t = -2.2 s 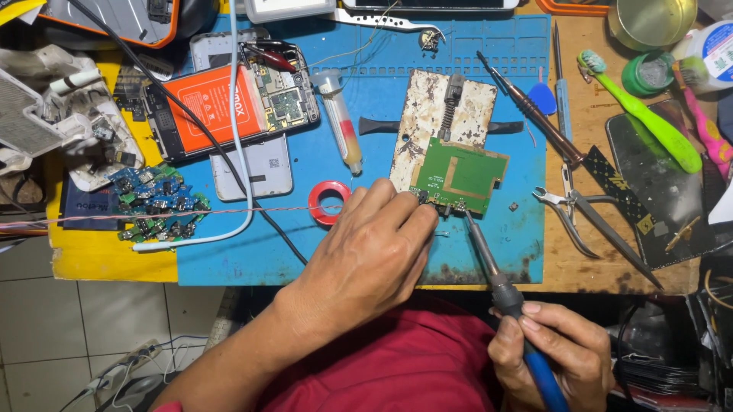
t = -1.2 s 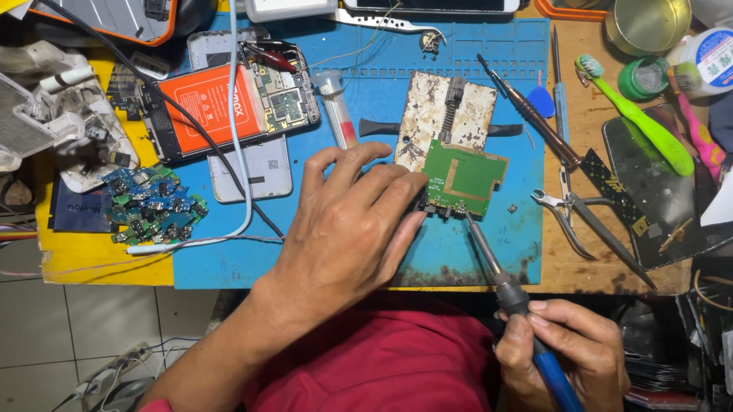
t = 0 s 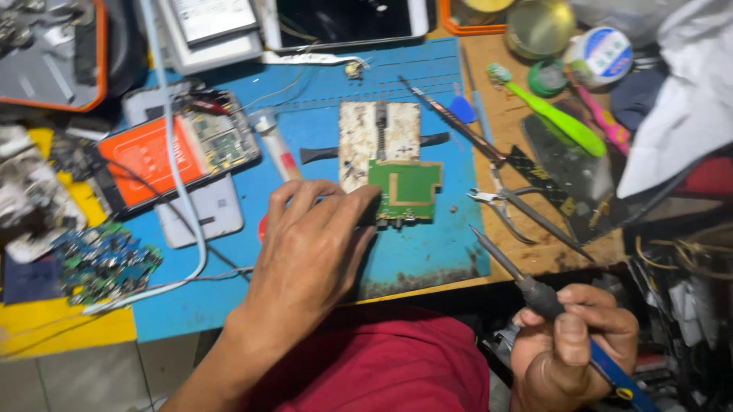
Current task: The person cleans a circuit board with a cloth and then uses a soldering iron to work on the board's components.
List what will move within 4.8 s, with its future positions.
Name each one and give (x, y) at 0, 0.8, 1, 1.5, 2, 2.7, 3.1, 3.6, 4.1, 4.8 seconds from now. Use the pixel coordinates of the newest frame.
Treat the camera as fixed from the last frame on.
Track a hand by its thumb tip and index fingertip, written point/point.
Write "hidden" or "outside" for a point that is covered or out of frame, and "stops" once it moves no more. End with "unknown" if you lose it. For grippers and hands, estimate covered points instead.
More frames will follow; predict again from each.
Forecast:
blue-handled soldering iron: (541, 298) outside outside (538, 325) (478, 291) (469, 293) (467, 294) (467, 295) stops
left hand: (371, 229)/(374, 196) (362, 238)/(348, 185) (367, 240)/(353, 195) (392, 246)/(377, 194) (396, 235)/(384, 171) (391, 233)/(381, 171) (388, 232)/(381, 172) stops
right hand: (570, 317)/(580, 321) outside outside (568, 345)/(597, 362) (491, 312)/(523, 329) (475, 316)/(504, 333) (475, 314)/(498, 333) (467, 319)/(496, 332) (458, 324)/(481, 333) (462, 323)/(492, 330)

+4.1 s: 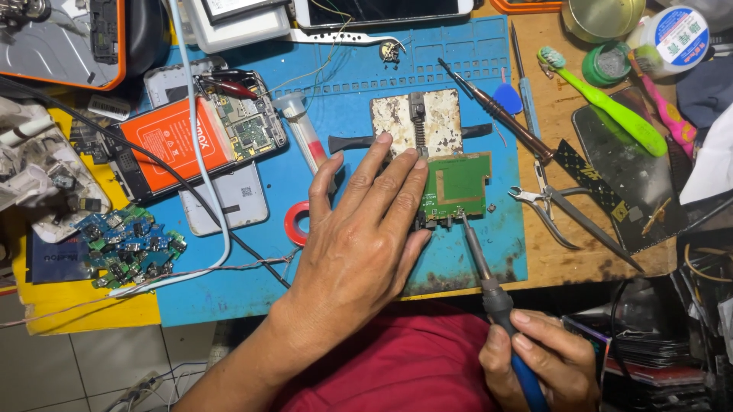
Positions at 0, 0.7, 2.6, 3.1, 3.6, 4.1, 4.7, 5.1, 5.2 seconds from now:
blue-handled soldering iron: (498, 303) (500, 303) outside outside (640, 353) (508, 299) stops
right hand: (494, 330)/(522, 343) (500, 331)/(534, 341) outside outside (601, 350)/(636, 391) (507, 330)/(533, 329) (506, 333)/(527, 334) stops

